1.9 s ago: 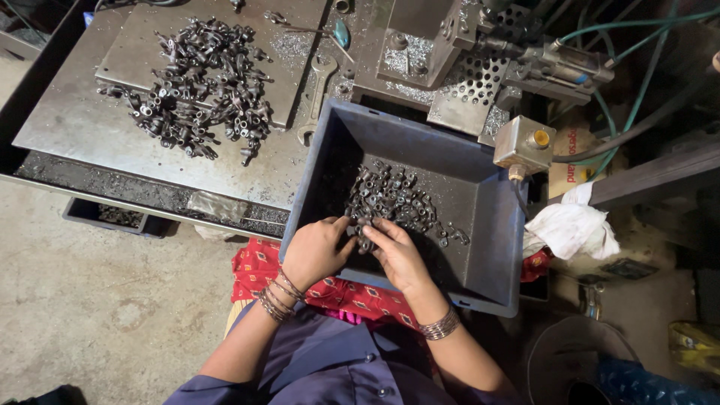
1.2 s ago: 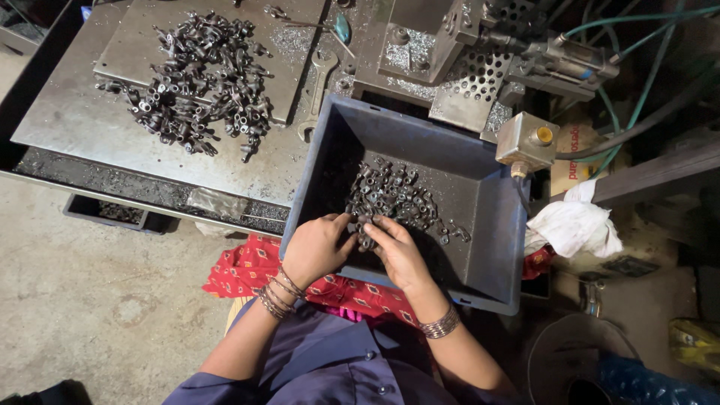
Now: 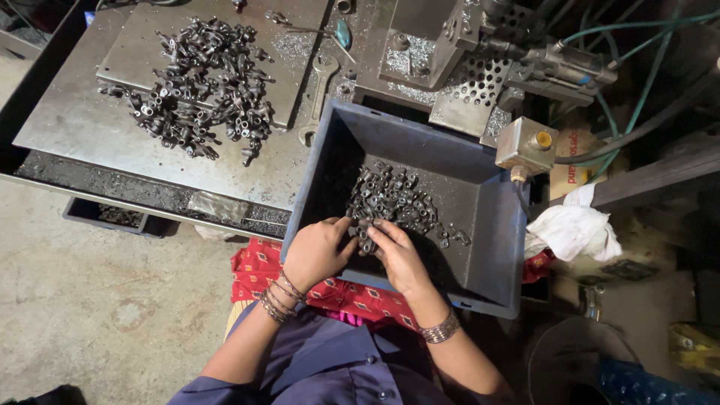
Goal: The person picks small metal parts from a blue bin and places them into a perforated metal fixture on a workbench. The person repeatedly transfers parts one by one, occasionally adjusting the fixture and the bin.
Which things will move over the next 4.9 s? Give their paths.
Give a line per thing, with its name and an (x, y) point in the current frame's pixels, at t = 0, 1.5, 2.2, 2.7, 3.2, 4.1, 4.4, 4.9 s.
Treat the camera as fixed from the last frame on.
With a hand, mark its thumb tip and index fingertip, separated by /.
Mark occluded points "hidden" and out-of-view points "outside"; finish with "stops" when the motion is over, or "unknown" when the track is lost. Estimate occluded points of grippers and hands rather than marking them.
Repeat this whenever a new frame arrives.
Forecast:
small dark metal part: (367, 241) (463, 88) (492, 47) (490, 42) (490, 42) hidden hidden hidden
small dark metal part: hidden hidden hidden hidden hidden (406, 227) (380, 238) (378, 243)
left hand: (356, 241)/(346, 229) (356, 229)/(344, 226) (355, 227)/(347, 222) (354, 228)/(346, 222) (355, 227)/(346, 222) (336, 183)/(330, 163) (268, 155)/(245, 131) (266, 150)/(255, 127)
right hand: (372, 229)/(365, 224) (468, 82)/(471, 104) (493, 41)/(495, 42) (534, 127)/(541, 106) (542, 159)/(537, 133) (402, 234)/(401, 215) (379, 243)/(380, 225) (378, 247)/(378, 231)

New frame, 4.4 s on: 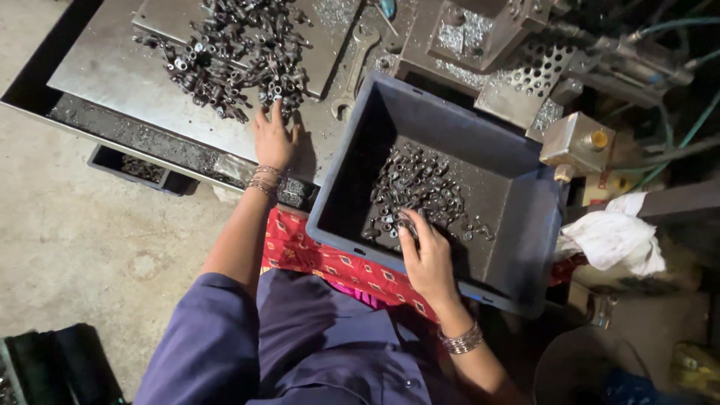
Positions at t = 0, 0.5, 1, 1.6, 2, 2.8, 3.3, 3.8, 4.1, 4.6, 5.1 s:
small dark metal part: (405, 223) (403, 226) (404, 221) (433, 220) (434, 213) (427, 218) (426, 219) (499, 147) (533, 56) (546, 45) (559, 35)
handful of small metal parts: hidden (276, 100) (265, 124) (364, 195) (386, 215) (376, 209) (374, 215) (382, 215) stops
left hand: (297, 123)/(277, 96) (295, 118)/(287, 93) (281, 118)/(275, 106) (382, 198)/(385, 182) (394, 223)/(394, 204) (376, 222)/(380, 202) (373, 225)/(383, 209) (379, 224)/(385, 206) stops
right hand: (404, 228)/(406, 209) (402, 231)/(404, 215) (396, 227)/(402, 208) (422, 223)/(435, 211) (424, 224)/(432, 207) (423, 227)/(428, 209) (421, 227)/(426, 209) (512, 132)/(507, 130) (557, 26)/(540, 41) (516, 99)/(515, 110) (556, 32)/(564, 23)

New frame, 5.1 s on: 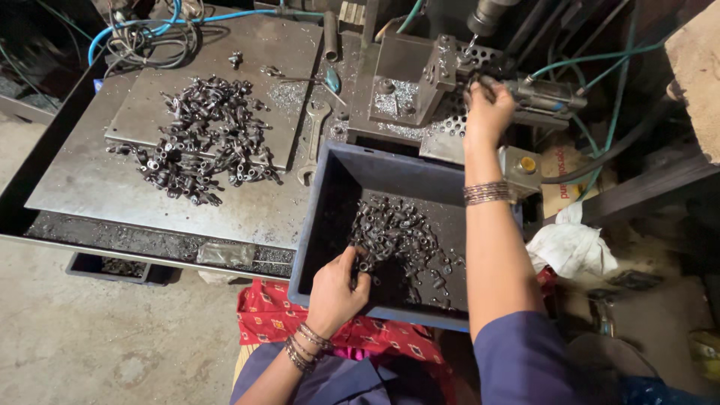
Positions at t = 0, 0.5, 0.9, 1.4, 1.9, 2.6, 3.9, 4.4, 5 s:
handful of small metal parts: (360, 266) (359, 266) (360, 267) (364, 265) (370, 271) (378, 277) stops
small dark metal part: hidden hidden hidden hidden hidden (400, 274) (528, 260) (400, 269) (396, 271)
left hand: (362, 272)/(361, 255) (362, 271)/(361, 253) (366, 274)/(364, 255) (367, 274)/(366, 254) (367, 287)/(371, 249) (386, 291)/(381, 267) (384, 284)/(373, 271) stops
right hand: (475, 81)/(479, 73) (481, 115)/(491, 95) (541, 184)/(529, 164) (510, 227)/(513, 196) (380, 283)/(380, 274) (408, 264)/(402, 263) (517, 261)/(522, 249) (398, 275)/(397, 263) (395, 280)/(396, 268)

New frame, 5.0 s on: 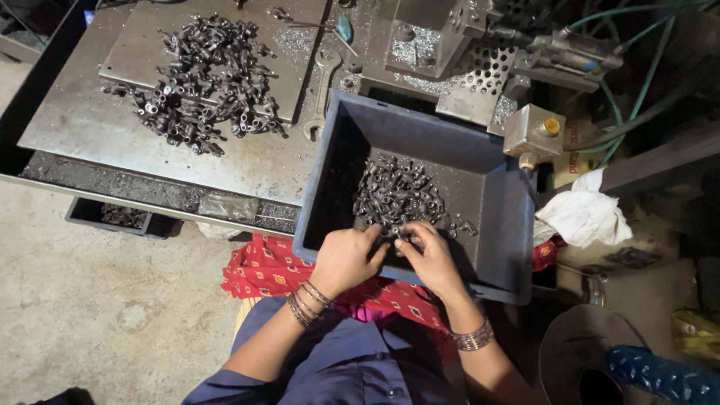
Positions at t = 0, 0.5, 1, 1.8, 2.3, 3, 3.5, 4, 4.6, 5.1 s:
small dark metal part: (401, 234) (428, 204) (479, 60) (510, 44) (497, 31) (497, 31) hidden hidden hidden hidden
handful of small metal parts: hidden hidden hidden hidden hidden hidden hidden hidden (251, 103) (279, 156)
left hand: (387, 248)/(375, 237) (393, 251)/(382, 233) (387, 236)/(374, 230) (388, 238)/(378, 232) (388, 235)/(376, 231) (385, 236)/(372, 223) (378, 245)/(377, 197) (382, 259)/(383, 201) (293, 131)/(269, 88) (296, 172)/(286, 143)
right hand: (398, 243)/(400, 232) (423, 208)/(422, 206) (500, 28)/(485, 38) (501, 53)/(514, 33) (515, 33)/(505, 34) (551, 153)/(549, 134) (393, 233)/(396, 215) (391, 242)/(395, 229) stops

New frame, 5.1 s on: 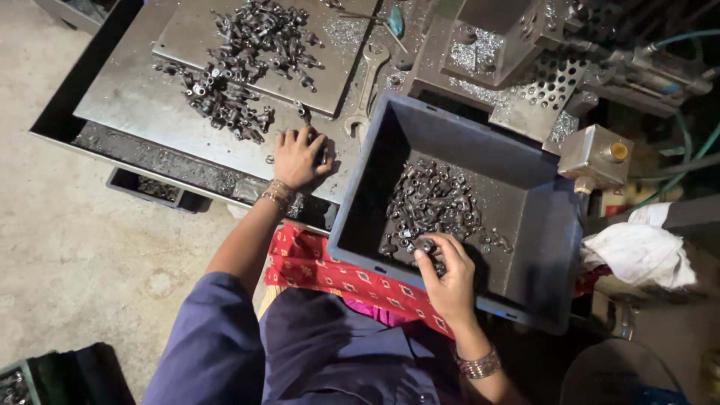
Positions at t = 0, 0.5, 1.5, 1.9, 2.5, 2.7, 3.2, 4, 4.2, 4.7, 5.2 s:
small dark metal part: (425, 246) (426, 245) (432, 237) (442, 241) (522, 143) (548, 76) (566, 66) (571, 44) (562, 42) (562, 42) hidden
handful of small metal parts: (315, 146) (275, 97) (379, 218) (378, 219) (380, 226) (381, 229) (382, 235) (380, 235) (380, 235) (382, 231) (383, 222)
left hand: (330, 164)/(323, 133) (289, 85)/(263, 71) (396, 220)/(392, 199) (395, 218)/(389, 199) (395, 224)/(388, 205) (395, 225)/(388, 206) (395, 229)/(389, 212) (394, 230)/(389, 212) (393, 230)/(388, 214) (395, 229)/(390, 209) (398, 224)/(392, 198)
right hand: (420, 251)/(423, 238) (419, 247)/(423, 235) (432, 243)/(436, 228) (425, 244)/(436, 238) (544, 122)/(534, 126) (569, 46)/(553, 58) (566, 55)/(553, 78) (582, 23)/(572, 36) (571, 30)/(560, 34) (615, 172)/(610, 150) (590, 187)/(600, 155)

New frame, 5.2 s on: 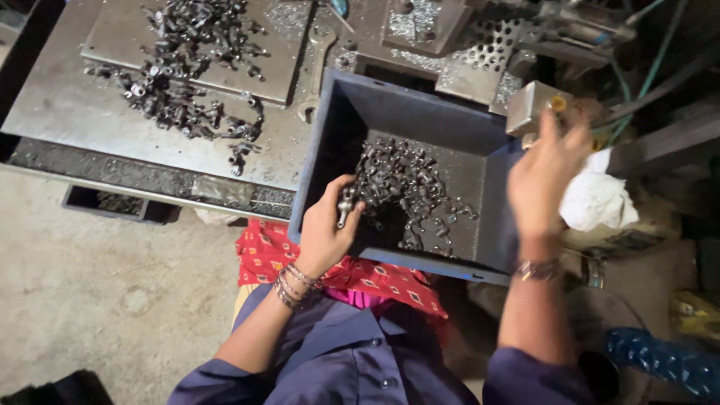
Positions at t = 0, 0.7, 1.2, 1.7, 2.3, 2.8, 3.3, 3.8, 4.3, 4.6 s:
handful of small metal parts: (347, 205) (367, 223) (369, 218) (364, 216) (363, 216) (363, 215) (363, 215) (361, 218) (361, 211) (356, 207)
small dark metal part: hidden hidden (389, 215) (384, 212) (383, 208) (385, 208) (389, 207) (396, 212) (485, 95) (488, 30)
left hand: (361, 204)/(352, 180) (372, 232)/(368, 171) (379, 229)/(383, 187) (374, 220)/(370, 204) (373, 216)/(372, 202) (373, 215)/(368, 205) (373, 214)/(370, 202) (373, 218)/(368, 200) (372, 210)/(365, 196) (369, 207)/(363, 193)
right hand: (539, 145)/(544, 112) (372, 235)/(373, 213) (403, 206)/(396, 202) (392, 216)/(384, 221) (388, 222)/(385, 203) (387, 225)/(387, 204) (387, 225)/(388, 203) (403, 209)/(397, 201) (511, 69)/(497, 84) outside/(490, 8)

